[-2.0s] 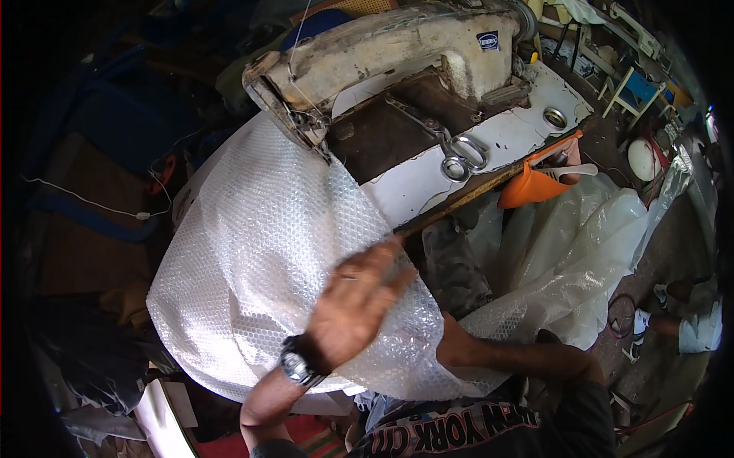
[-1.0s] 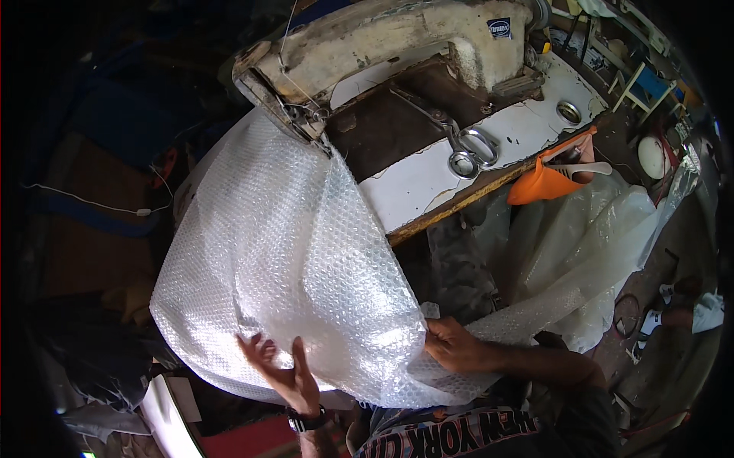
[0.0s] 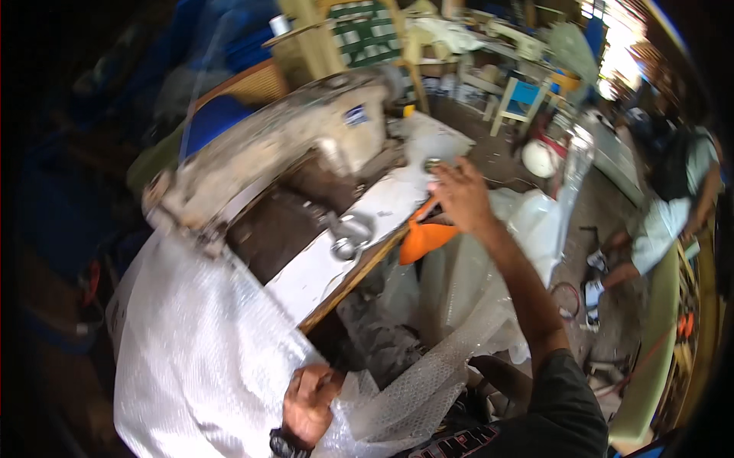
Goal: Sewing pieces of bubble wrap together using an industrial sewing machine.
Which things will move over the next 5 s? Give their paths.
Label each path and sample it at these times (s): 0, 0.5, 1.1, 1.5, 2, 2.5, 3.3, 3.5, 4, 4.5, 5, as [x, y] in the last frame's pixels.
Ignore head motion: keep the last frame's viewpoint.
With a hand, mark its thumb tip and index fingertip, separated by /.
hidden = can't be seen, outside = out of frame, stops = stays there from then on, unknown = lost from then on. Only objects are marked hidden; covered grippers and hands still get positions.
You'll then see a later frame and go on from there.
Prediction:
large bubble wrap sheet: [206, 355] [210, 362] [216, 375] [222, 361] [215, 355] [214, 346] [210, 354] [222, 362] [221, 367] [209, 358] [204, 361]
long bubble wrap strip: [419, 389] [417, 395] [413, 380] [413, 380] [413, 380] [413, 380] [407, 342] [418, 332] [422, 391] [397, 413] [407, 379]
left hand: [328, 394]/[339, 386] [338, 394]/[341, 385] [231, 290]/[231, 275] [231, 257]/[228, 240] [219, 245]/[215, 231] [199, 226]/[196, 222] [163, 429]/[136, 423] [171, 436]/[161, 436] [104, 379]/[101, 380] [142, 346]/[138, 335] [160, 354]/[139, 330]
right hand: [435, 190]/[439, 180] [298, 329]/[279, 309] [305, 329]/[289, 326] [305, 328]/[291, 327] [289, 314]/[277, 312] [269, 282]/[254, 278] [397, 348]/[386, 320] [392, 397]/[386, 379] outside [303, 388]/[310, 374] [304, 402]/[317, 400]

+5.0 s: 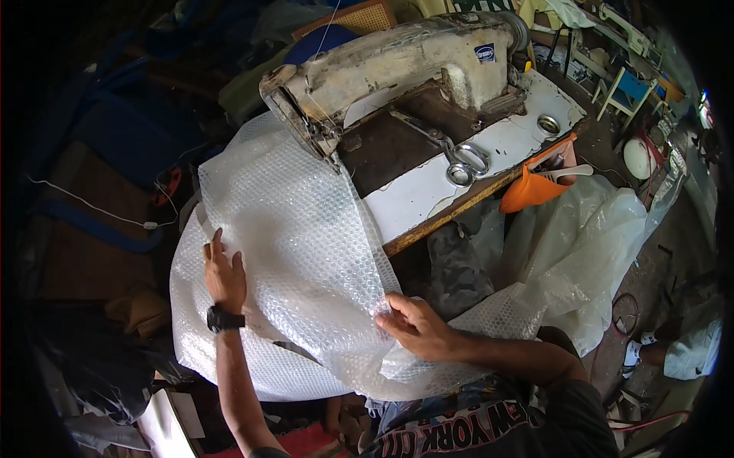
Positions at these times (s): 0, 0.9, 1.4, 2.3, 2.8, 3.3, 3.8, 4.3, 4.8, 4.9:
large bubble wrap sheet: [287, 258] [288, 262] [291, 256] [289, 256] [284, 248] [292, 252] [296, 246] [291, 239] [286, 236] [287, 232]
long bubble wrap strip: [487, 321] [454, 352] [492, 320] [493, 324] [463, 349] [469, 313] stops
left hand: [238, 248]/[223, 221] [357, 352]/[356, 354] [399, 347]/[401, 347] [399, 348]/[402, 347] [382, 337]/[397, 331] [334, 163]/[335, 150] [328, 153]/[325, 139] [312, 131]/[310, 127] [307, 135]/[307, 128] [310, 144]/[314, 136]
right hand: [379, 319]/[392, 320] [388, 300]/[381, 285] [409, 333]/[401, 326] [419, 360]/[422, 355] [406, 265]/[386, 250] [402, 262]/[387, 251] [404, 247]/[385, 235] [379, 207]/[367, 199] stops

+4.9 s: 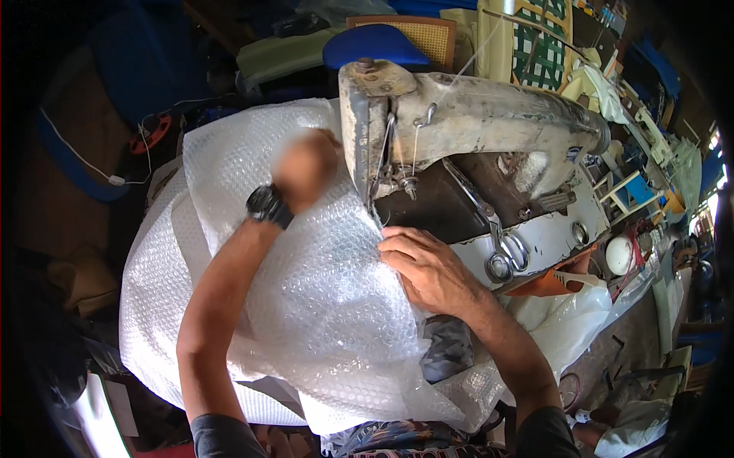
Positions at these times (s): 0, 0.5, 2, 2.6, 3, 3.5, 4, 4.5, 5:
large bubble wrap sheet: [278, 263] [283, 270] [286, 275] [278, 304] [289, 299] [287, 316] [296, 331] [287, 320] [283, 324]
long bubble wrap strip: [470, 395] [470, 395] [470, 395] [470, 395] [483, 384] [447, 413] [433, 424] [417, 443] [408, 448]
left hand: [332, 159]/[338, 151] [356, 207]/[356, 195] [345, 175]/[343, 166] [303, 190]/[294, 161] [207, 404]/[199, 397] [328, 407]/[320, 395] [327, 429]/[317, 411] [331, 431]/[320, 419] [340, 434]/[322, 427]
right hand: [395, 269]/[390, 260] [389, 263]/[390, 258] [395, 246]/[383, 234] [404, 264]/[393, 230] [437, 404]/[430, 381] outside/[353, 442] outside/[355, 452] [390, 378]/[388, 362] [394, 375]/[390, 362]

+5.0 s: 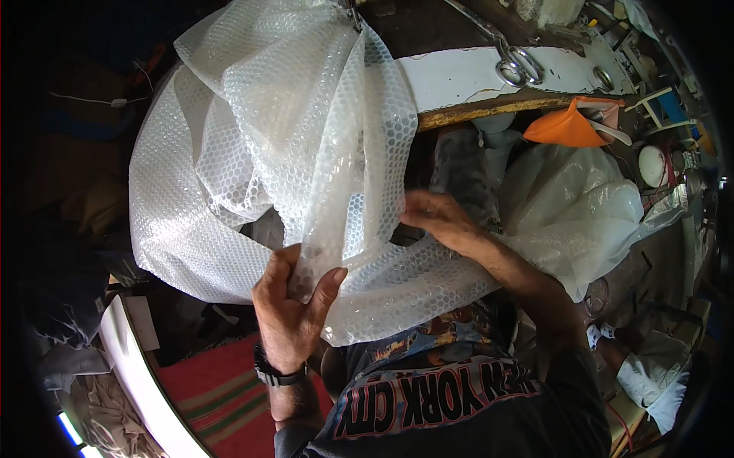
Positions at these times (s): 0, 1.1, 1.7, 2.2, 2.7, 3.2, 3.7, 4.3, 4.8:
large bubble wrap sheet: [273, 149] [276, 165] [273, 197] [273, 194] [274, 192] [271, 199] [273, 197] [266, 196] [260, 198]
long bubble wrap strip: [413, 286] [469, 270] [471, 270] [467, 272] [483, 273] [458, 293] [454, 294] [430, 294] [416, 280]
large metal scissors: [501, 46] [505, 46] [526, 249] [493, 290] [455, 282] [415, 287] [400, 288] [369, 287] [371, 291]
left hand: [333, 270]/[310, 260] [387, 304]/[374, 299] [382, 306]/[388, 293] [370, 309]/[375, 290] [400, 333]/[405, 303] [400, 346]/[410, 324] [403, 346]/[412, 323] [402, 347]/[414, 328] [312, 320]/[295, 298]
right hand: [405, 214]/[402, 204] [524, 70]/[521, 53] [565, 312]/[575, 262] [536, 356]/[549, 298] [511, 323]/[525, 284] [473, 325]/[490, 268] [463, 327]/[476, 268] [425, 323]/[438, 270] [436, 328]/[438, 277]

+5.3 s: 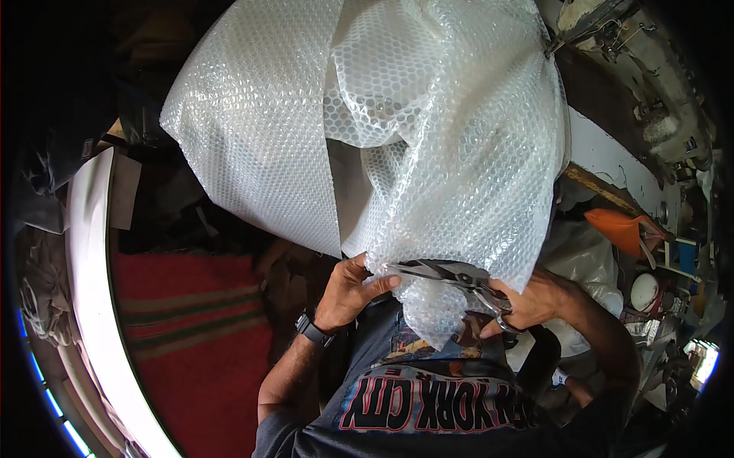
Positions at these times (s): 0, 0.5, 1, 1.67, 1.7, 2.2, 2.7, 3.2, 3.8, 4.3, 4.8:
large bubble wrap sheet: [373, 132] [372, 128] [384, 104] [371, 80] [363, 80] [399, 72] [415, 17] [352, 49] [428, 55] [423, 56] [496, 47]
large metal scissors: [461, 279] [453, 284] [413, 282] [617, 152] [613, 151] [616, 144] stops
left hand: [398, 283]/[398, 262] [378, 266]/[381, 252] [378, 279]/[378, 265] [200, 169]/[185, 170] [201, 172]/[185, 172] [168, 173]/[177, 158] unknown
right hand: [483, 338]/[490, 293] [479, 340]/[487, 294] [443, 336]/[458, 300] [604, 202]/[620, 205] [606, 196]/[623, 199] [509, 213]/[512, 199] [505, 221]/[483, 224] [470, 215]/[452, 220] [501, 235]/[505, 239] [506, 219]/[494, 209] [519, 285]/[499, 280]

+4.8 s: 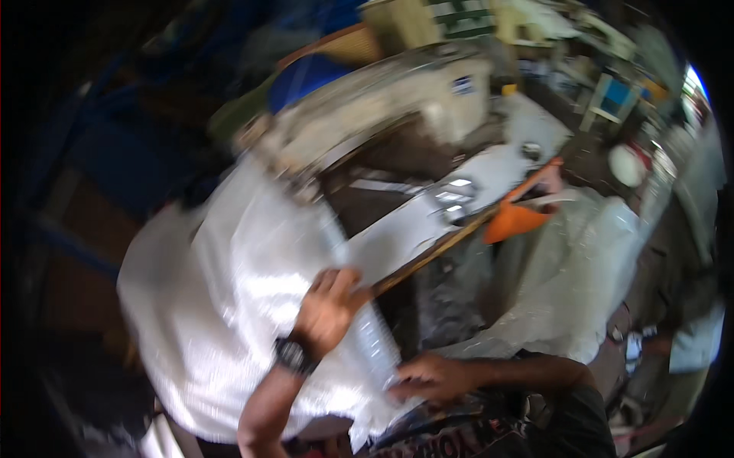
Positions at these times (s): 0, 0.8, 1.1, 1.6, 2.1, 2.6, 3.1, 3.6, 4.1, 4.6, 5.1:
large bubble wrap sheet: [252, 303] [232, 322] [236, 315] [238, 318] [243, 308] [242, 301] [242, 303] [244, 306] [239, 311] [245, 320] [249, 321]
left hand: [340, 304]/[359, 291] [352, 329]/[356, 323] [353, 321]/[355, 321] [280, 249]/[293, 231] [302, 216]/[297, 202] [293, 212]/[288, 196] [283, 200]/[280, 191] [275, 191]/[273, 185] [314, 287]/[302, 261] [317, 353]/[320, 338] [353, 364]/[358, 349]
right hand: [390, 402]/[389, 401] [452, 228]/[445, 201] [337, 257]/[322, 244] [362, 293]/[340, 273] [357, 292]/[343, 279] [353, 277]/[333, 271] [343, 266]/[328, 256] [358, 253]/[324, 241] [381, 294]/[368, 271] [377, 329]/[378, 317] [383, 349]/[375, 355]

